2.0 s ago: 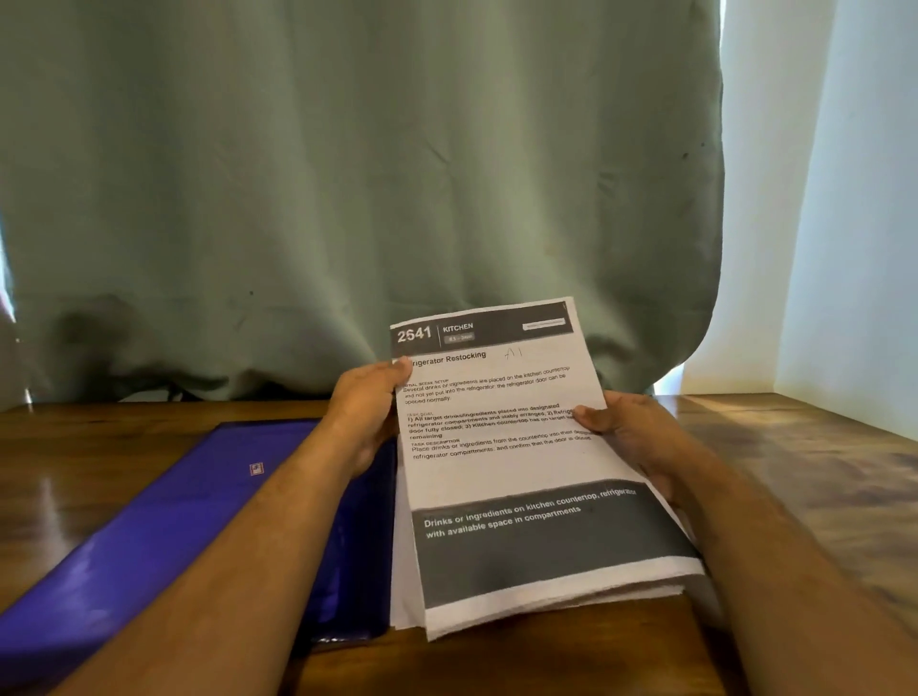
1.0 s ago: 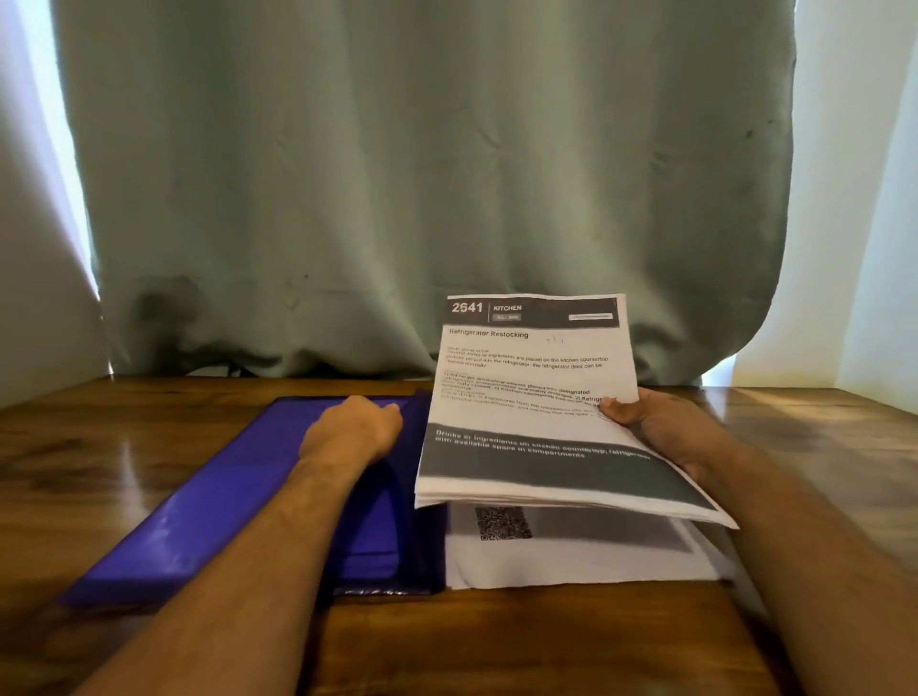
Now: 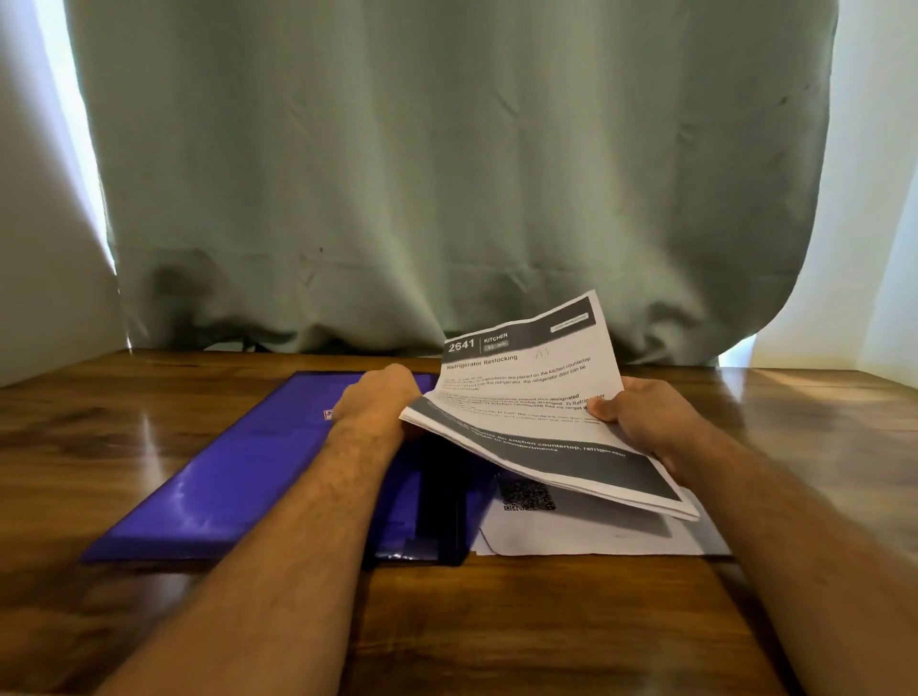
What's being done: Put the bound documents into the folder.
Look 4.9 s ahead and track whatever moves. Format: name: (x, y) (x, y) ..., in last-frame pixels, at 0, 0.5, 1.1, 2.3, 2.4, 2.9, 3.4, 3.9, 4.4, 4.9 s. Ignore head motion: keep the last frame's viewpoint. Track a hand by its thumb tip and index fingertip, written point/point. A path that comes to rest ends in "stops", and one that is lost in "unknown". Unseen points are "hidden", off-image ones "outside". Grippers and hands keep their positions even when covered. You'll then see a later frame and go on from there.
stapled document with dark bands: (538, 405) (509, 416) (483, 423) (377, 450) (384, 439) (312, 456) (283, 462) (287, 466) (310, 464) (321, 442)
purple plastic snap folder: (308, 459) (294, 450) (284, 459) (322, 458) (322, 459) (332, 454) (334, 458) stops
left hand: (410, 404)/(398, 401) (407, 364)/(418, 367) (414, 389)/(426, 398) (428, 370)/(435, 371) (425, 363)/(433, 365) (439, 367)/(445, 354) (446, 366)/(448, 357) (459, 375)/(456, 369) (463, 382)/(462, 378) (532, 381)/(452, 406)
right hand: (588, 403)/(578, 394) (575, 418)/(567, 413) (541, 397)/(534, 393) (466, 411)/(462, 410) (489, 402)/(484, 399) (462, 407)/(441, 397) (456, 429)/(435, 427) (461, 442)/(436, 438) (471, 433)/(446, 432) (592, 404)/(607, 401)

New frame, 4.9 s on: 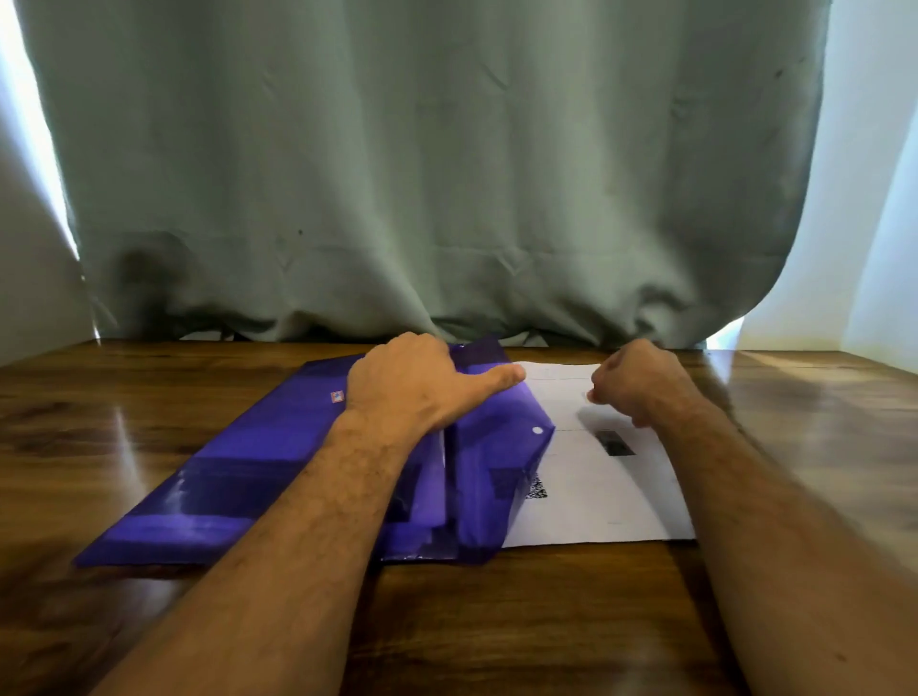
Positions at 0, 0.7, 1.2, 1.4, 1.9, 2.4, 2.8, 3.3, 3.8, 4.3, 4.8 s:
stapled white document with QR code: (577, 445) (568, 441) (551, 434) (545, 431) (620, 278) (492, 357) (520, 366) (506, 404) (520, 410) (509, 396) (472, 405)
purple plastic snap folder: (323, 452) (308, 450) (298, 447) (291, 448) (287, 443) (284, 454) (276, 446) (276, 440) (308, 449) (321, 437) (327, 441)
left hand: (527, 365)/(444, 393) (524, 405)/(462, 380) (454, 364)/(440, 353) (433, 352)/(430, 355) (454, 339)/(458, 364) (468, 420)/(450, 361) (398, 362)/(390, 357) (396, 351)/(399, 342) (444, 364)/(451, 357) (438, 337)/(455, 335) (441, 327)/(457, 329)
right hand: (587, 389)/(603, 386) (581, 398)/(615, 387) (583, 397)/(596, 401) (581, 416)/(572, 412) (643, 337)/(638, 351) (544, 371)/(541, 356) (576, 389)/(575, 384) (562, 420)/(549, 406) (579, 410)/(573, 402) (569, 394)/(557, 394) (542, 412)/(519, 393)

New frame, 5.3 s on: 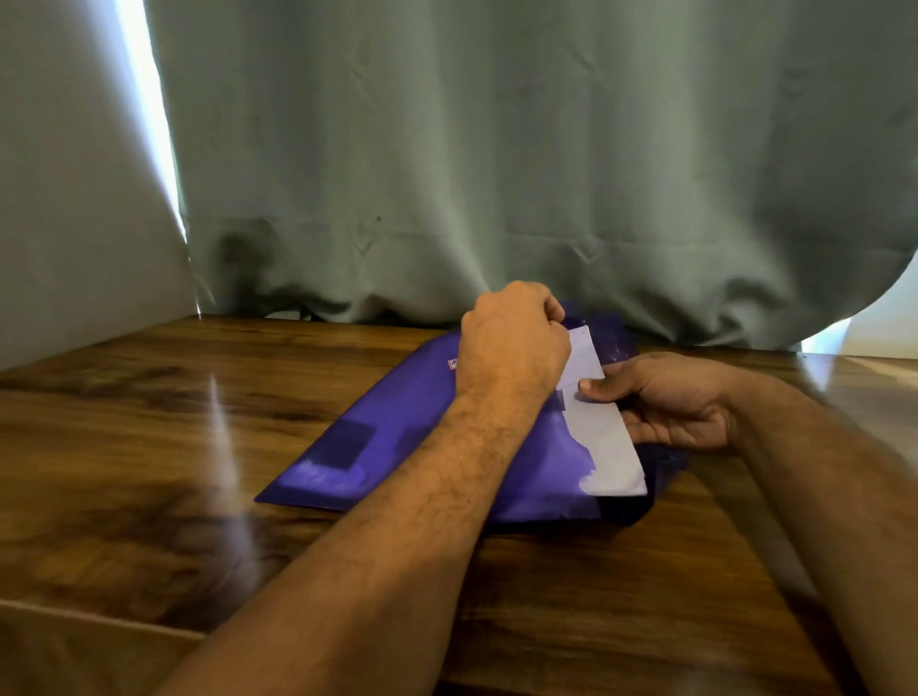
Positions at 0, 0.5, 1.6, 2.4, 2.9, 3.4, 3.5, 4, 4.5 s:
stapled white document with QR code: (531, 431) (461, 425) (488, 446) (488, 446) (488, 446) (488, 446) (488, 446) (493, 410) (500, 472)
purple plastic snap folder: (466, 423) (477, 424) (502, 434) (494, 438) (495, 437) (493, 439) (495, 438) (499, 412) (500, 454)
left hand: (541, 325)/(560, 319) (553, 320)/(569, 315) (536, 407)/(521, 388) (518, 404)/(520, 395) (526, 407)/(517, 391) (489, 388)/(460, 364) (460, 384)/(411, 371) (395, 357)/(392, 355) (373, 428)/(297, 454)
right hand: (583, 403)/(559, 396) (563, 415)/(545, 410) (589, 379)/(587, 372) (586, 404)/(550, 398) (557, 398)/(557, 394) (613, 387)/(623, 396) (605, 391)/(626, 420) (656, 378)/(649, 403) (682, 498)/(702, 430)

